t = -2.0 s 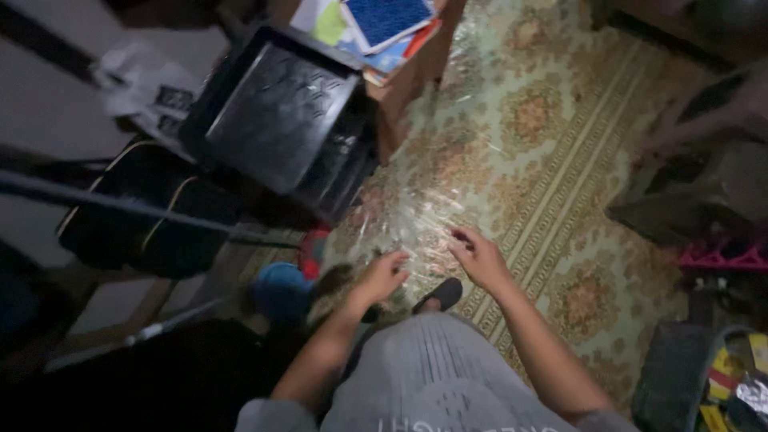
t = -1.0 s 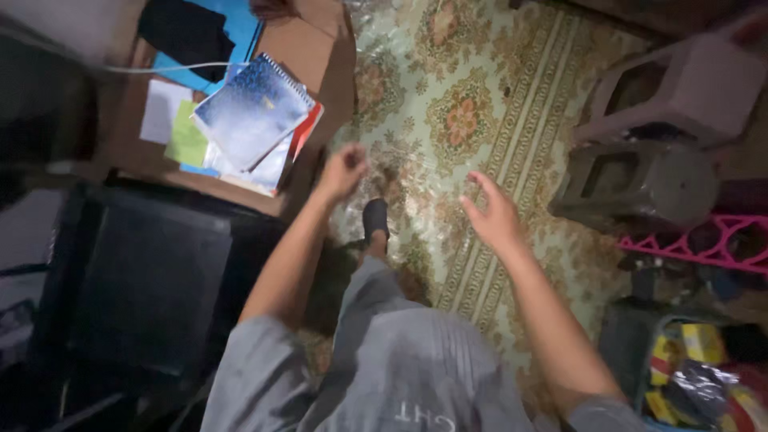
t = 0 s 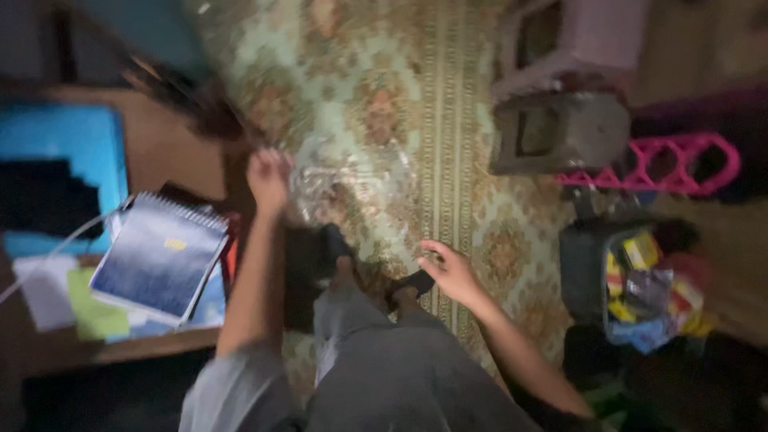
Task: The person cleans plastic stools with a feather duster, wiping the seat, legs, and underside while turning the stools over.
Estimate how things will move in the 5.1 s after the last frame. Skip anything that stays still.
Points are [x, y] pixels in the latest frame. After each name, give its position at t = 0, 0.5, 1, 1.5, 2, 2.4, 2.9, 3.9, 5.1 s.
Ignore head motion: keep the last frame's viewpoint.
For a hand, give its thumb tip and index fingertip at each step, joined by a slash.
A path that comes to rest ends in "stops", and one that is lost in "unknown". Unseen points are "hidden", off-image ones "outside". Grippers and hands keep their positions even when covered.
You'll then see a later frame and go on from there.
brown feather duster: [210, 110] [547, 298] [673, 326] [652, 262] [620, 288] [650, 277] [729, 284] [587, 319] [569, 407]
gray-brown plastic stool: [559, 132] [559, 132] [559, 132] [559, 132] [609, 191] [554, 187] [571, 258] [471, 300] [489, 380]
left hand: [277, 155]/[273, 168] [488, 327]/[490, 322] [521, 276]/[521, 276] [553, 192]/[547, 185] [598, 176]/[576, 167] [577, 217]/[559, 198] [626, 329]/[583, 306] [537, 369]/[503, 344] outside/[496, 430]
right hand: [421, 261]/[423, 243] [481, 335]/[484, 310] [583, 341]/[579, 334] [599, 310]/[593, 305] [591, 342]/[585, 336] [620, 339]/[615, 332] [648, 284]/[640, 271] [551, 289]/[544, 273] [554, 339]/[546, 317]

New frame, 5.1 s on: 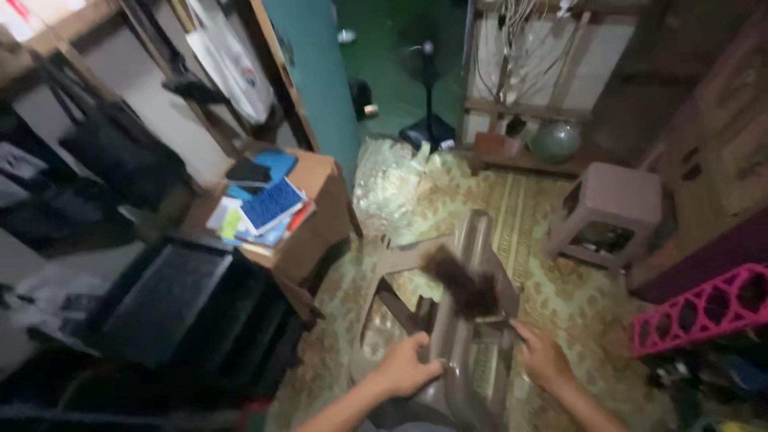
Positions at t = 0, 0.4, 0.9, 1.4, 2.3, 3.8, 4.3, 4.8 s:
brown feather duster: [468, 290] [473, 270] [465, 241] [451, 292] [409, 285] [464, 348] [448, 317] [491, 264]
gray-brown plastic stool: [438, 324] [415, 304] [413, 287] [407, 298] [435, 304] [429, 319] [415, 319] [418, 314]
left hand: [443, 361]/[427, 343] [425, 345]/[412, 330] [409, 335]/[403, 325] [397, 328]/[397, 322] [428, 350]/[414, 347] [401, 277]/[408, 284] [411, 337]/[398, 347] [404, 357]/[391, 360]
right hand: [517, 336]/[510, 315] [487, 327]/[488, 315] [471, 282]/[471, 279] [467, 334]/[463, 342] [435, 329]/[435, 334] [467, 413]/[471, 410] [476, 370]/[480, 361] [499, 310]/[502, 305]

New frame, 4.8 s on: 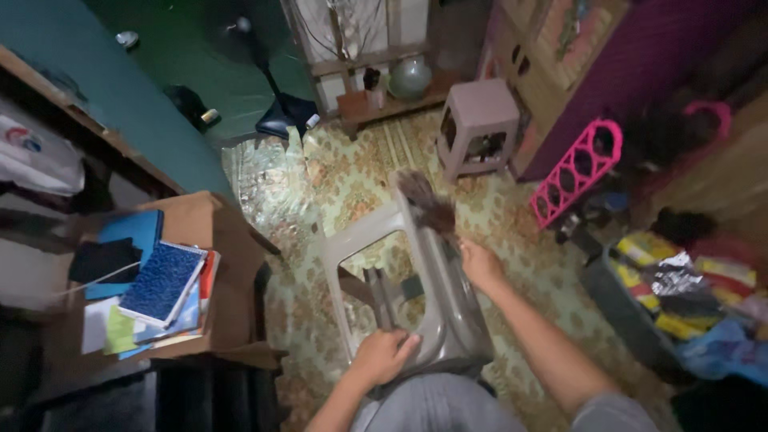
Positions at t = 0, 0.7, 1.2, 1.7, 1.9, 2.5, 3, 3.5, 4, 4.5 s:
brown feather duster: [434, 211] [439, 234] [427, 247] [387, 261] [394, 253] [371, 229] [393, 216] [431, 243] [376, 268] [375, 211]
gray-brown plastic stool: [406, 294] [388, 279] [383, 284] [418, 270] [417, 266] [401, 280] [389, 281] stops
left hand: [417, 340]/[404, 350] [408, 326]/[396, 340] [385, 320]/[379, 334] [358, 301]/[352, 299] [429, 309]/[422, 303] [439, 344]/[415, 352] [425, 345]/[411, 345] [419, 347]/[400, 352] [424, 344]/[405, 348] [424, 341]/[401, 345]
right hand: [461, 248]/[461, 242] [460, 262]/[458, 271] [458, 282]/[457, 290] [429, 300]/[428, 310] [432, 295]/[431, 304] [414, 252]/[409, 244] [428, 243]/[424, 237] [464, 286]/[464, 282] [432, 275]/[424, 274] [414, 236]/[408, 235]

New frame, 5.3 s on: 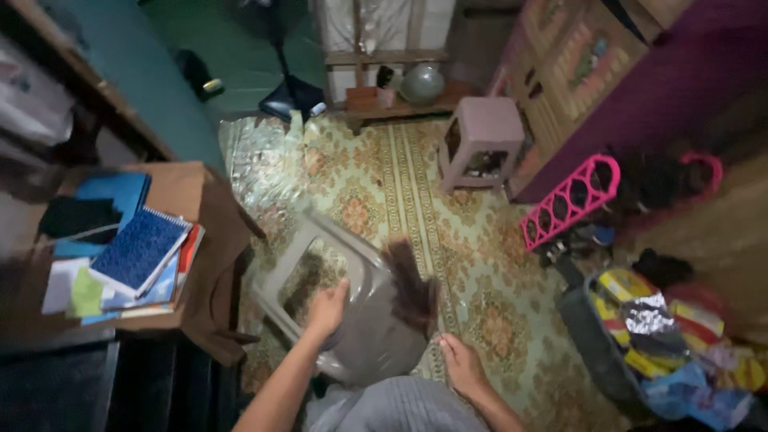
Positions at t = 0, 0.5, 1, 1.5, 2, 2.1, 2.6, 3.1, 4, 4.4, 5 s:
brown feather duster: [413, 295] [433, 302] [398, 264] [388, 220] [366, 220] [396, 206] [434, 283] [406, 217] [392, 246] [360, 254] [339, 253]
gray-brown plastic stool: [348, 306] [368, 302] [335, 291] [360, 281] [359, 279] [354, 283] [353, 280] [362, 286] [350, 283] [384, 268] [366, 282]
left hand: [346, 282]/[345, 299] [325, 272]/[338, 274] [351, 294]/[348, 306] [392, 344]/[386, 346] [397, 342]/[388, 345] [393, 335]/[386, 340] [391, 324]/[385, 332] [393, 335]/[385, 338] [328, 315]/[325, 330] [304, 294]/[302, 292] [395, 335]/[364, 334]
right hand: [443, 343]/[440, 338] [443, 359]/[444, 357] [432, 308]/[432, 297] [431, 249]/[427, 242] [418, 243]/[409, 236] [433, 243]/[429, 231] [459, 329]/[455, 324] [434, 259]/[434, 255] [418, 284]/[415, 295] [395, 301]/[394, 310] [390, 267]/[390, 265]

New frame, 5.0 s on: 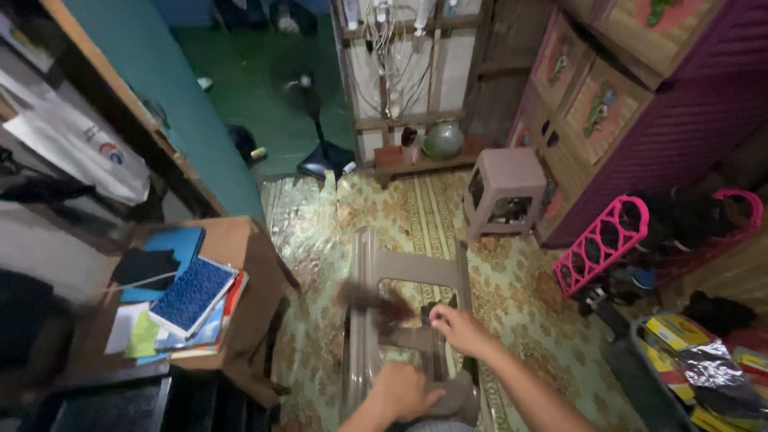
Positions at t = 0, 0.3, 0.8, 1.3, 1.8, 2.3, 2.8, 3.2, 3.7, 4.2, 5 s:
brown feather duster: [384, 307] [399, 269] [438, 295] [410, 316] [375, 286] [452, 315] [443, 305] [393, 295] [453, 316] [440, 295] [441, 386]
gray-brown plastic stool: [410, 336] [412, 343] [388, 341] [397, 344] [408, 346] [402, 341] [408, 342] [404, 344] [393, 336] [404, 346] [399, 371]
left hand: [441, 394]/[409, 392] [441, 405]/[407, 401] [417, 401]/[388, 403] [429, 410]/[402, 409] [440, 425]/[414, 428] [434, 414]/[412, 421] [438, 422]/[415, 426] [441, 424]/[426, 422] [424, 414]/[406, 409] outside/[402, 427] [357, 332]/[371, 343]
right hand: [433, 322]/[433, 320] [433, 299]/[433, 295] [470, 336]/[470, 332] [453, 351]/[451, 347] [416, 299]/[419, 300] [497, 354]/[498, 349] [477, 339]/[476, 330] [431, 312]/[427, 309] [487, 359]/[485, 357] [467, 335]/[467, 337] outside

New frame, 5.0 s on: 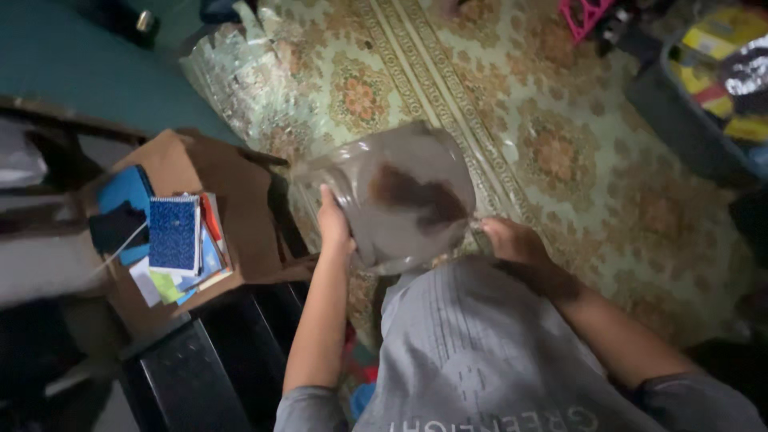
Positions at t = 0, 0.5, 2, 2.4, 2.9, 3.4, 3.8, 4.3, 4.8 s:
brown feather duster: [427, 200] [434, 210] [438, 47] [430, 104] [402, 105] [371, 160] [345, 143] [376, 113] [404, 84]
gray-brown plastic stool: [384, 202] [383, 206] [373, 180] [362, 179] [375, 164] [389, 156] [375, 167] [354, 180] [357, 188]
left hand: [322, 188]/[345, 189] [337, 186]/[358, 188] [416, 228]/[409, 245] [405, 208]/[407, 223] [360, 217]/[366, 217] [429, 213]/[413, 198] [435, 225]/[417, 231] [414, 234]/[398, 245] [409, 244]/[391, 250]
right hand: [486, 229]/[482, 222] [495, 238]/[491, 231] [473, 105]/[474, 109] [475, 145]/[478, 147] [454, 153]/[459, 163] [429, 188]/[435, 194] [407, 149]/[404, 142] [429, 127]/[429, 119] [451, 123]/[450, 117]

